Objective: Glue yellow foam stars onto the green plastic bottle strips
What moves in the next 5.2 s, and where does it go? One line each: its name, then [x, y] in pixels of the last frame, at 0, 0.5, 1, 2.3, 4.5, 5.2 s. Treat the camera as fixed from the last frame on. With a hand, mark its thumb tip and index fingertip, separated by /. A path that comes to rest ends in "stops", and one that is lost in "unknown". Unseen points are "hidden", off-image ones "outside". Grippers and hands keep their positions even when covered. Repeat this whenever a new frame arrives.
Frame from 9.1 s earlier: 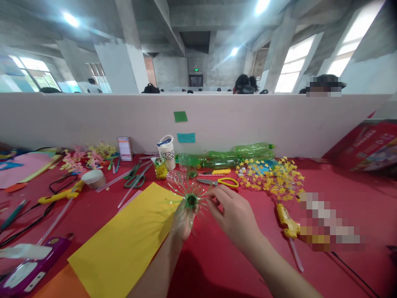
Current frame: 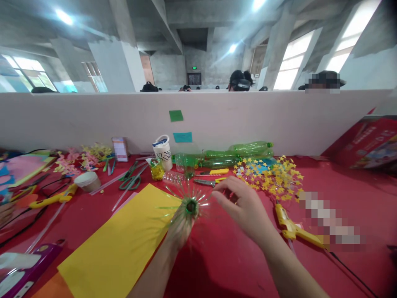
green plastic bottle top cut into strips: [191, 206] [192, 206] [196, 207] [209, 218] [204, 214] [202, 214]
yellow hot glue gun: [287, 223] [287, 223] [287, 223] [285, 221] [246, 214] [245, 202]
left hand: [190, 204]/[190, 203] [191, 202]/[191, 204] [196, 204]/[196, 204] [192, 209]/[188, 200] [249, 282]/[254, 277] [183, 206]/[176, 198]
right hand: [215, 195]/[215, 198] [231, 194]/[226, 191] [218, 205]/[217, 197] [279, 214]/[272, 207] [245, 227]/[241, 217] [238, 214]/[234, 208]

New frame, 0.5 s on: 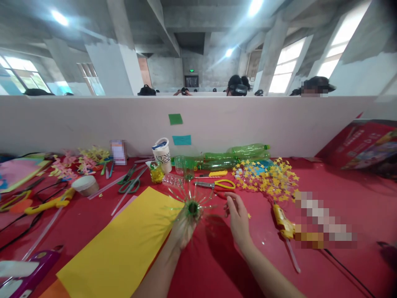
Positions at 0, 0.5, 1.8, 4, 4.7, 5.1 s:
green plastic bottle top cut into strips: [193, 208] [197, 208] [209, 219] [205, 216] stops
yellow hot glue gun: [283, 223] [283, 223] [283, 220] [246, 215] [245, 203] [253, 209]
small pile of yellow foam stars: [243, 215] [243, 215] [243, 215] [243, 215] [243, 215] [239, 251]
left hand: [191, 204]/[192, 205] [197, 205]/[197, 206] [193, 210]/[189, 202] [250, 280]/[255, 275] [185, 208]/[177, 200] [188, 215]/[184, 209]
right hand: [231, 195]/[226, 193] [218, 206]/[217, 199] [277, 214]/[270, 207] [245, 227]/[241, 218] [238, 214]/[234, 209] [243, 220]/[238, 213]

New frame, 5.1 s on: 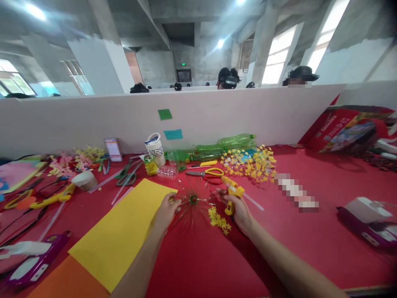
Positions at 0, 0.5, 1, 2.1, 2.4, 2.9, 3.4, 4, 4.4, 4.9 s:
green plastic bottle top cut into strips: [194, 199] [203, 196] stops
yellow hot glue gun: [233, 188] [237, 176] [246, 175] [244, 178] [236, 178] [245, 178] [242, 178] [241, 178] [241, 180] [224, 189]
small pile of yellow foam stars: [219, 220] [220, 220] [220, 220] [204, 223] [206, 226] [209, 230] stops
single yellow foam star: hidden hidden hidden hidden hidden hidden hidden hidden [213, 210] [209, 201]
left hand: [179, 199]/[176, 195] [191, 197]/[186, 192] [209, 225]/[217, 220] [225, 239]/[233, 229] [216, 231]/[217, 234] [208, 230]/[212, 223] [210, 228]/[212, 231] [213, 227]/[216, 230] [212, 212]/[214, 211] [211, 201]/[209, 199]
right hand: [225, 198]/[222, 193] [230, 182]/[229, 179] [237, 180]/[237, 177] [235, 181]/[234, 180] [230, 183]/[228, 183] [236, 179]/[233, 181] [234, 181]/[229, 185] [234, 182]/[229, 185] [230, 185]/[229, 184] [214, 198]/[215, 195]

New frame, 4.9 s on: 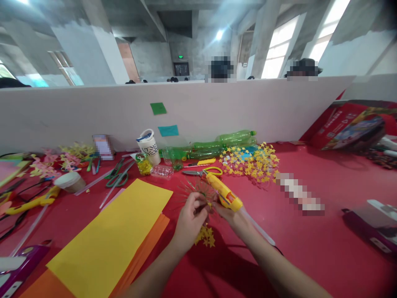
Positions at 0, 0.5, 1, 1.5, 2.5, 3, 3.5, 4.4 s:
yellow hot glue gun: [224, 192] [221, 199] [217, 203] [216, 203] [215, 203] [215, 204] [215, 202] [210, 195]
single yellow foam star: [207, 207] [190, 188] [189, 191] [189, 191] [189, 191] [190, 191] [191, 190] [198, 193]
left hand: [209, 207]/[207, 204] [189, 191]/[188, 192] [187, 193]/[189, 194] [188, 194]/[189, 195] [188, 194]/[189, 195] [188, 194]/[189, 195] [188, 194]/[191, 194] [198, 194]/[195, 200]
right hand: [212, 203]/[214, 199] [215, 206]/[210, 195] [211, 211]/[208, 203] [210, 210]/[208, 210] [209, 210]/[211, 216] [209, 211]/[208, 212] [210, 208]/[210, 206] [204, 197]/[205, 199]

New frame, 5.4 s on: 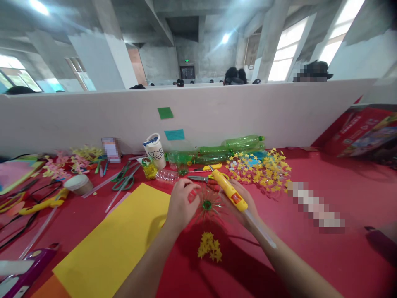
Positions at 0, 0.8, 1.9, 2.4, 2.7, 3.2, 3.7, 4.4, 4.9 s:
green plastic bottle top cut into strips: [207, 205] [210, 205] [209, 206] [208, 208] [209, 208] [210, 207] [212, 207] [210, 209] [216, 204]
yellow hot glue gun: [230, 191] [216, 189] [226, 194] [218, 207] [220, 205] [222, 200] [225, 200] [216, 211] [240, 188]
left hand: [200, 195]/[203, 190] [206, 201]/[207, 199] [207, 203]/[207, 202] [205, 202]/[207, 202] [205, 203]/[206, 201] [206, 203]/[208, 203] [203, 203]/[205, 201] [205, 204]/[210, 204] [208, 202]/[207, 198]
right hand: [221, 194]/[222, 195] [211, 195]/[212, 195] [217, 196]/[215, 196] [213, 206]/[210, 204] [214, 207]/[210, 203] [216, 203]/[212, 201] [217, 200]/[214, 200] [213, 205]/[208, 206] [232, 190]/[229, 187]

